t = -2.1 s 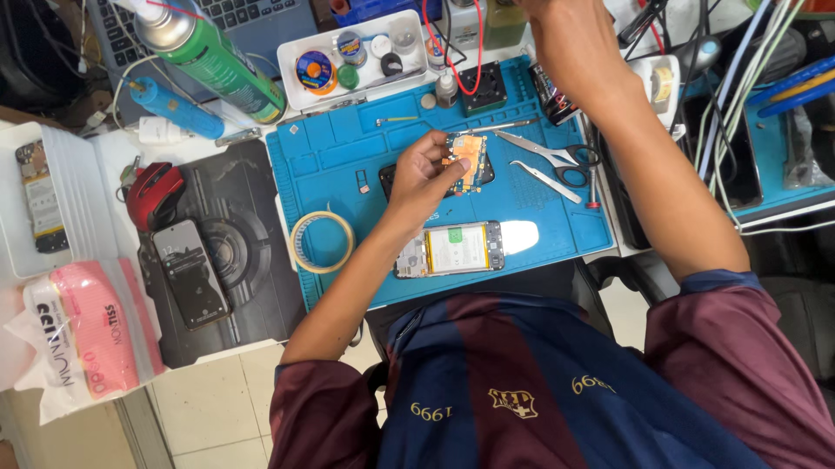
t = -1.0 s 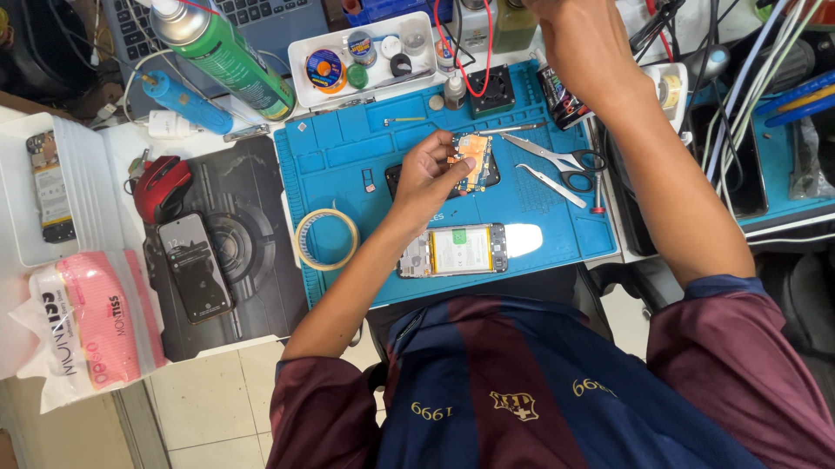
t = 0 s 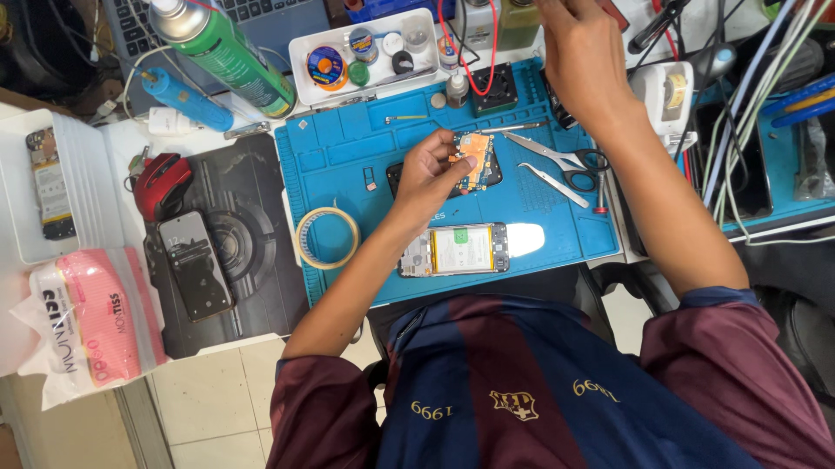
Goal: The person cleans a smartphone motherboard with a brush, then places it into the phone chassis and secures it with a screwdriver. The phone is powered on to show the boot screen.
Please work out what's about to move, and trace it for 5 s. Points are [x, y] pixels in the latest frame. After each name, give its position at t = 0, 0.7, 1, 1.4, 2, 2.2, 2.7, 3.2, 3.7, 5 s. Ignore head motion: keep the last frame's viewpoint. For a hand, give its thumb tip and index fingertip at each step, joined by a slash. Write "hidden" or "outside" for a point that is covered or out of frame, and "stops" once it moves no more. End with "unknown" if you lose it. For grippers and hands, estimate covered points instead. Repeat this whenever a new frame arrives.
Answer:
black cleaning brush: hidden hidden hidden hidden hidden [548, 20] [557, 50] [583, 106] [554, 154] [540, 162]
right hand: [556, 21]/outside [565, 29]/[548, 10] [562, 27]/[550, 19] [557, 29]/[543, 10] [561, 36]/[545, 23] [568, 46]/[550, 18] [554, 56]/[552, 42] [585, 135]/[581, 119] [567, 170]/[549, 147] [555, 170]/[533, 159]

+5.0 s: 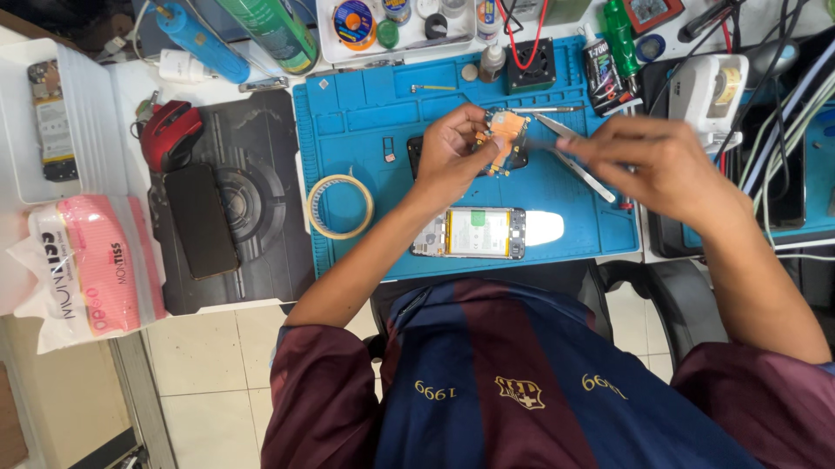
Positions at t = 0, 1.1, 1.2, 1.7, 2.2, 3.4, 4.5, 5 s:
black cleaning brush: [574, 151] [578, 139] [587, 124] [578, 147] [582, 121] [561, 161] [570, 132] [570, 132]
right hand: [588, 162]/[567, 147] [601, 156]/[581, 135] [608, 144]/[589, 119] [597, 160]/[577, 139] [603, 141]/[584, 114] [584, 178]/[559, 156] [590, 149]/[573, 126] [591, 146]/[574, 125]

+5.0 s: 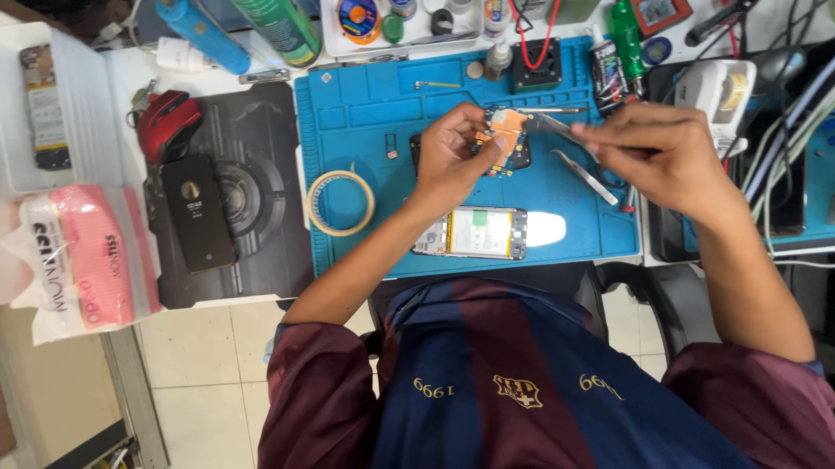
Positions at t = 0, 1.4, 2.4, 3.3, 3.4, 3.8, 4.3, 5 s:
copper-covered phone motherboard: [505, 138] [517, 138] [527, 148] [527, 133] [526, 132] [514, 131] stops
black cleaning brush: [577, 134] [603, 137] [608, 114] [586, 162] [580, 166] [590, 147] [543, 156] [528, 158]
left hand: [506, 138]/[496, 128] [513, 148]/[507, 128] [519, 162]/[502, 130] [536, 172]/[521, 125] [512, 171]/[522, 135] [474, 161]/[533, 119] [492, 177]/[514, 118] [492, 177]/[516, 107]
right hand: [597, 149]/[581, 127] [599, 149]/[591, 126] [570, 148]/[570, 145] [548, 167]/[547, 143] [543, 173]/[544, 148] [587, 168]/[586, 135] [551, 184]/[550, 159] [543, 181]/[540, 156]

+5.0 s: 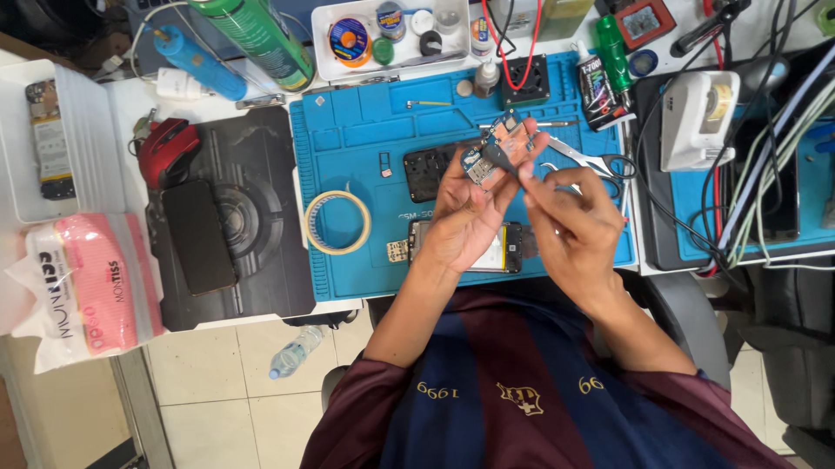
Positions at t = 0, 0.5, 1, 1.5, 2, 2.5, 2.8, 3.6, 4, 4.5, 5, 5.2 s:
copper-covered phone motherboard: [497, 149] [494, 151] [491, 152] [499, 164] [496, 151] [502, 152] [501, 154] [497, 152] [496, 152] [489, 150] [479, 148] [479, 148]
black cleaning brush: [517, 176] [575, 167] [536, 187] [547, 163] [525, 182] [514, 179] [508, 191] [513, 201] [520, 193] [517, 203] [530, 192] [516, 206]
left hand: [479, 197]/[502, 128] [474, 196]/[506, 128] [472, 198]/[483, 163] [480, 208]/[492, 157] [477, 199]/[489, 146] [486, 204]/[487, 152] [489, 199]/[489, 149] [489, 203]/[485, 148] [488, 202]/[484, 156] [476, 192]/[481, 140] stops
right hand: [532, 198]/[528, 174] [574, 184]/[580, 163] [546, 207]/[546, 183] [559, 185]/[559, 166] [540, 204]/[537, 180] [532, 202]/[528, 177] [523, 211]/[516, 182] [525, 224]/[519, 199] [535, 219]/[525, 193] [525, 224]/[522, 197] [536, 211]/[535, 186] [523, 223]/[519, 198]

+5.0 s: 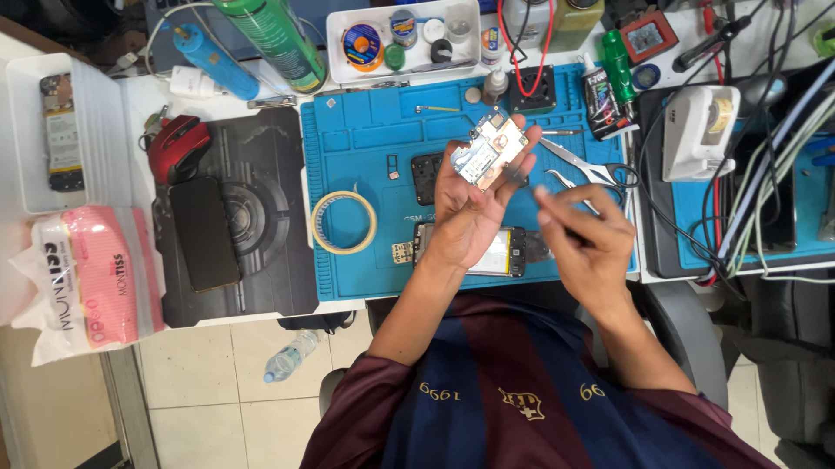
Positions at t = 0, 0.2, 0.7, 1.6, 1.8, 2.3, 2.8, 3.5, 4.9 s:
copper-covered phone motherboard: [489, 149] [488, 149] [502, 164] [509, 159] [513, 157] [508, 161] [508, 161] [511, 169] [502, 150]
black cleaning brush: [536, 194] [522, 208] [528, 186] [533, 176] [526, 187] [517, 201] [542, 177] [543, 166] [540, 194]
left hand: [478, 194]/[487, 145] [476, 191]/[486, 146] [494, 211]/[491, 168] [494, 204]/[491, 158] [500, 204]/[500, 159] [495, 206]/[496, 157] [491, 206]/[495, 158] [495, 210]/[497, 167] [481, 194]/[496, 149]
right hand: [542, 213]/[541, 188] [529, 224]/[525, 200] [541, 207]/[542, 183] [546, 202]/[545, 175] [539, 208]/[539, 181] [531, 220]/[526, 194] [556, 201]/[555, 174] [559, 188]/[556, 165] [553, 215]/[546, 201]

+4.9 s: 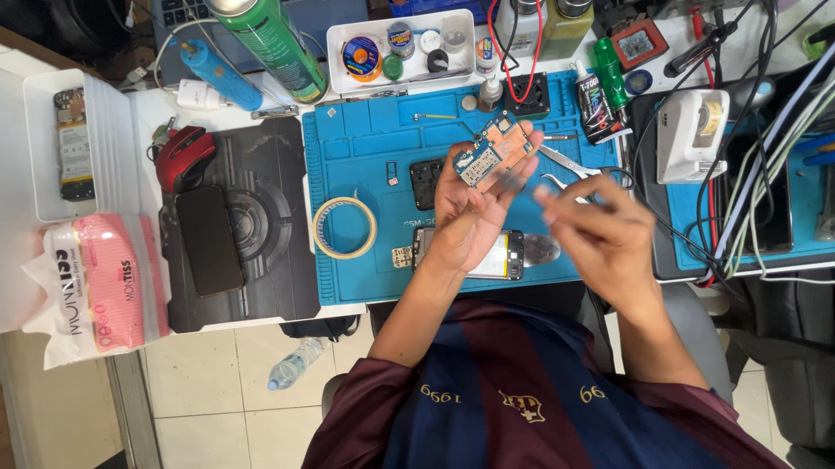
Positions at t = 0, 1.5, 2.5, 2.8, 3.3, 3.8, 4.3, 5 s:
copper-covered phone motherboard: [496, 152] [408, 190] [425, 222] [443, 214] [520, 171] [551, 189] [550, 193] [509, 157]
black cleaning brush: [535, 195] [567, 189] [467, 181] [496, 168] [593, 138] [599, 160] [599, 166] [597, 111]
phone chassis with battery: [476, 255] [476, 255] [476, 255] [476, 255] [468, 247] [487, 237] [502, 211] [503, 211]
left hand: [477, 195]/[491, 152] [409, 214]/[396, 160] [448, 235]/[400, 203] [464, 232]/[418, 197] [429, 276]/[414, 187] [460, 261]/[430, 155] [479, 204]/[467, 143] [460, 140]/[524, 133]
right hand: [548, 216]/[540, 202] [572, 200]/[563, 179] [442, 216]/[445, 203] [463, 206]/[463, 193] [545, 168]/[554, 149] [569, 181]/[575, 164] [573, 189]/[581, 171] [539, 148]/[547, 119]

